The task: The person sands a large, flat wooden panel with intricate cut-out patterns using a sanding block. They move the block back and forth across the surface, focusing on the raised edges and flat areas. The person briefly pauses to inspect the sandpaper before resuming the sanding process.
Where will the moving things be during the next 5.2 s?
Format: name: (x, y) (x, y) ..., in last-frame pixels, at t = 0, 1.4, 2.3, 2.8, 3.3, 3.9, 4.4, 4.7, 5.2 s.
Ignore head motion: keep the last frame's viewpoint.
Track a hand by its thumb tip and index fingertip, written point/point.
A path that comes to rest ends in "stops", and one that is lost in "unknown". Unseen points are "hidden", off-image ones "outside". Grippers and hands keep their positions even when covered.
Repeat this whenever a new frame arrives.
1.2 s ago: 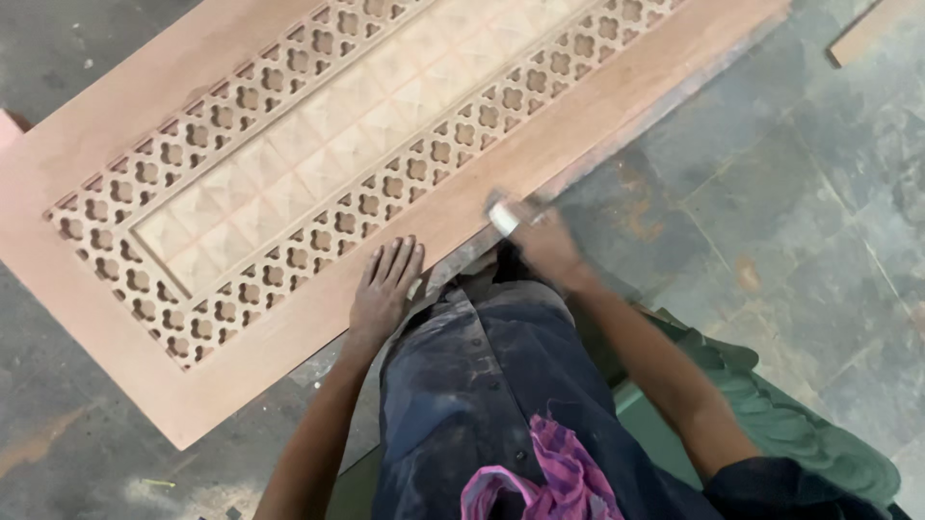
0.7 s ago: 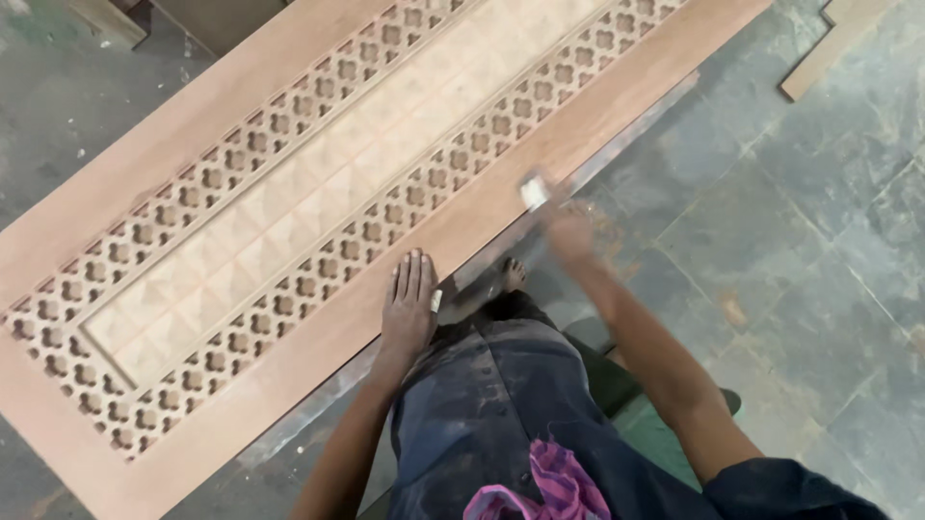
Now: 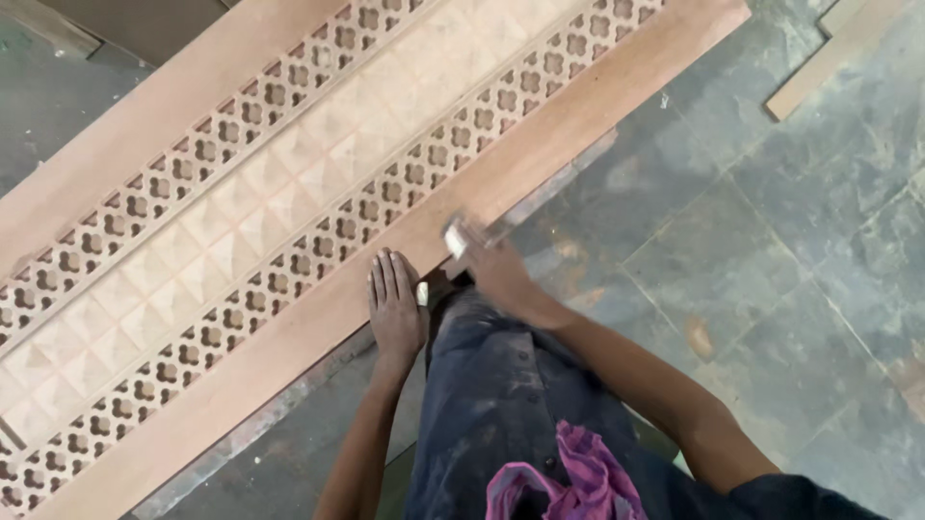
folded grey sandpaper: (464, 234) (551, 156) outside outside outside outside outside outside outside
left hand: (425, 286)/(396, 254) (519, 181)/(509, 166) (681, 18)/(666, 9) outside outside outside outside outside outside
right hand: (479, 264)/(465, 240) (575, 147)/(558, 135) outside outside outside outside outside outside outside

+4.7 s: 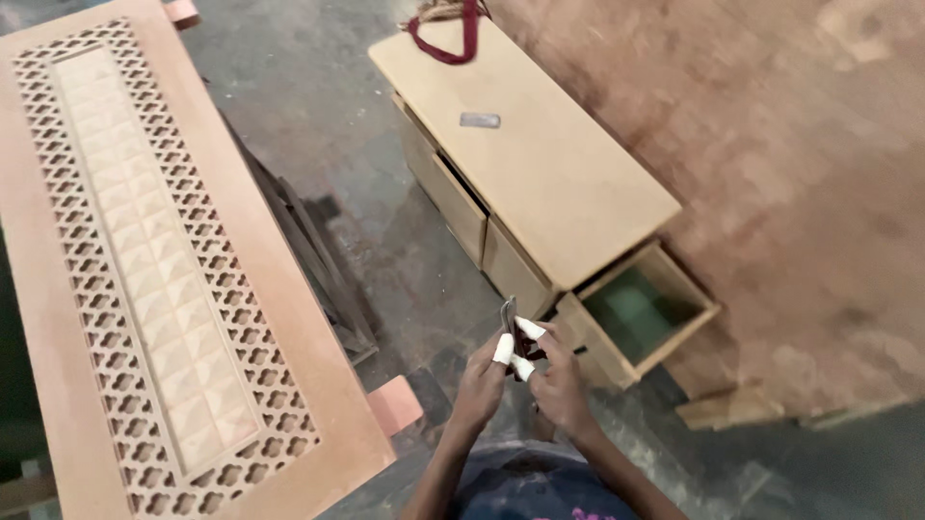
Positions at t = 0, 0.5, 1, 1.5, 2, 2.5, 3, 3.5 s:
folded grey sandpaper: (510, 324) (557, 265) (479, 206) (407, 139) (371, 8) outside outside outside
left hand: (509, 339)/(522, 325) (562, 275)/(556, 256) (480, 208)/(488, 202) (405, 140)/(411, 135) (372, 0)/(372, 1) outside outside outside
right hand: (520, 356)/(518, 319) (564, 295)/(553, 259) (492, 229)/(483, 203) (421, 152)/(414, 140) (383, 13)/(372, 11) outside outside outside

